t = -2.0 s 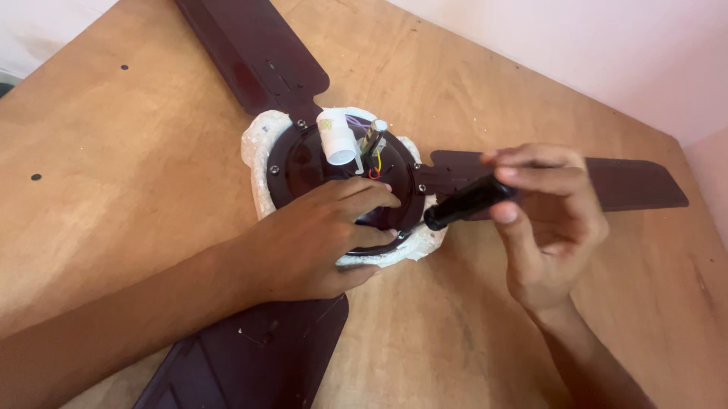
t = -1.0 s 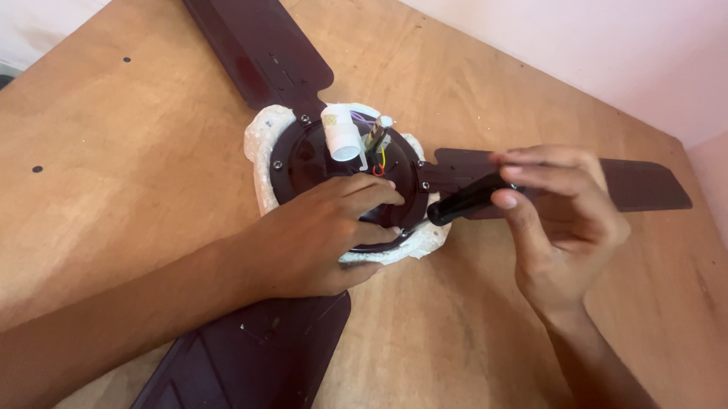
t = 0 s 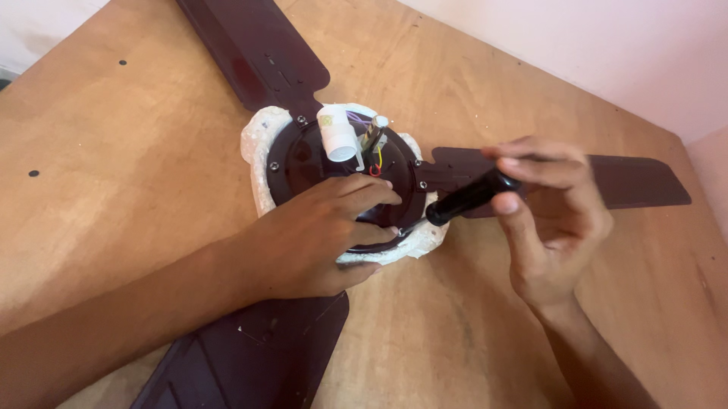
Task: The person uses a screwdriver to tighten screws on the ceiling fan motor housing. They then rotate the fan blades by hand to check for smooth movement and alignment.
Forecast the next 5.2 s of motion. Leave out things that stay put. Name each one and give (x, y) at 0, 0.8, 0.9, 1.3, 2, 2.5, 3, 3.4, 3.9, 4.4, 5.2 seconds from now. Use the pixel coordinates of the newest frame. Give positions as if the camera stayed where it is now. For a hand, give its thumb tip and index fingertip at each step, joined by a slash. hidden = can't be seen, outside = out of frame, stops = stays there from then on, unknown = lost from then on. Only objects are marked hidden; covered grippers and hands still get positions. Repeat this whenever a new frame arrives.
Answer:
right hand: (499, 188)/(508, 166) (502, 184)/(502, 156) (496, 174)/(500, 153) (501, 178)/(506, 158) (502, 179)/(500, 149) (501, 183)/(497, 160) (502, 186)/(506, 162) (510, 182)/(507, 162) (500, 180)/(501, 164) stops

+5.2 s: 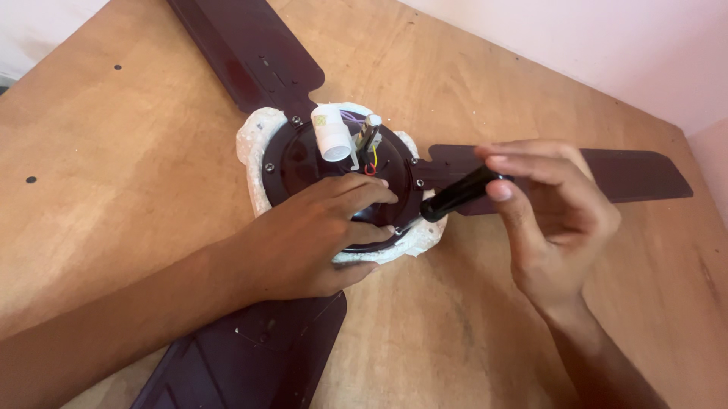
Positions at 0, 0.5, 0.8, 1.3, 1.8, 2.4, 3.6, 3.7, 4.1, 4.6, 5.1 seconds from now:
right hand: (493, 176)/(494, 164) (503, 180)/(497, 167) (494, 184)/(493, 167) (502, 177)/(498, 164) (489, 186)/(497, 173) (502, 182)/(495, 167) (499, 178)/(492, 163) (487, 182)/(497, 168) (479, 195)/(496, 172) (485, 185)/(490, 170) (496, 183)/(509, 169)

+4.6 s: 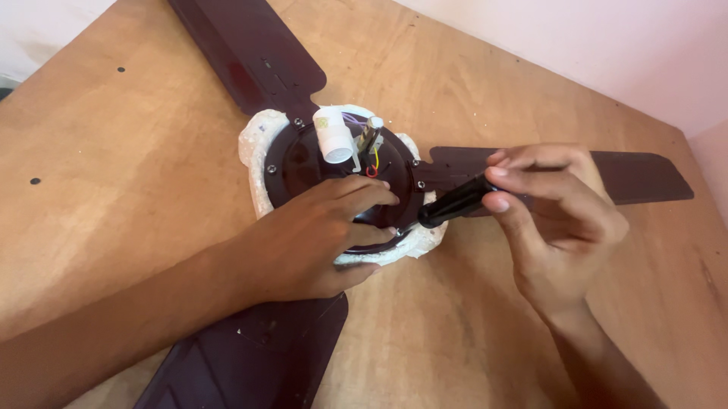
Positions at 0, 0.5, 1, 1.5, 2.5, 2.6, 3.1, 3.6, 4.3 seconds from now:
right hand: (486, 187)/(491, 172) (497, 185)/(509, 171) (490, 193)/(509, 166) (487, 200)/(500, 178) (491, 189)/(499, 164) (482, 196)/(491, 172) (480, 196)/(492, 184) (482, 191)/(485, 179) (475, 199)/(487, 184)

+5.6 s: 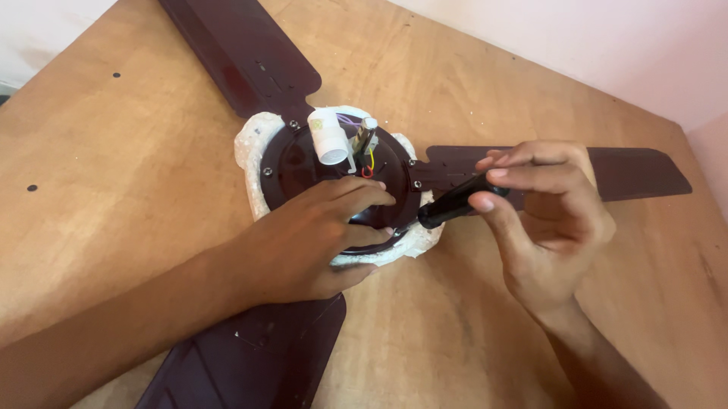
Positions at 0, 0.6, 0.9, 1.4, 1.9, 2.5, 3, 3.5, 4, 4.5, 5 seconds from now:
black-handled screwdriver: (454, 202) (448, 205) (450, 203) (443, 200) (445, 204) (444, 198) (445, 193) (448, 197) (446, 201) (447, 205) (443, 192)
right hand: (475, 188)/(495, 172) (473, 196)/(483, 181) (475, 201)/(491, 172) (478, 189)/(481, 176) (470, 194)/(477, 174) (477, 189)/(479, 166) (482, 185)/(482, 166) (475, 185)/(482, 172) (473, 196)/(476, 171) (475, 190)/(478, 173) (480, 188)/(482, 158)

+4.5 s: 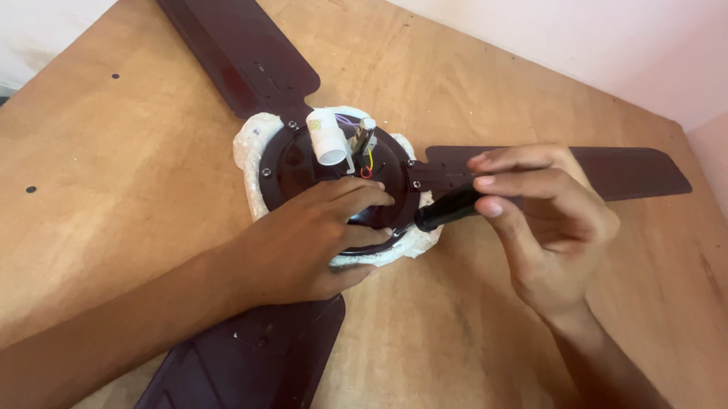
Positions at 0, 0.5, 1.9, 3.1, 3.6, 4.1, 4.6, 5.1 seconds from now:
black-handled screwdriver: (450, 207) (446, 194) (451, 202) (445, 194) (445, 191) (444, 202) (446, 197) (444, 196)
right hand: (478, 192)/(482, 175) (484, 190)/(485, 160) (478, 185)/(480, 169) (487, 174)/(479, 161) (489, 180)/(481, 155) (466, 194)/(475, 170) (475, 184)/(478, 166) (476, 186)/(478, 161)

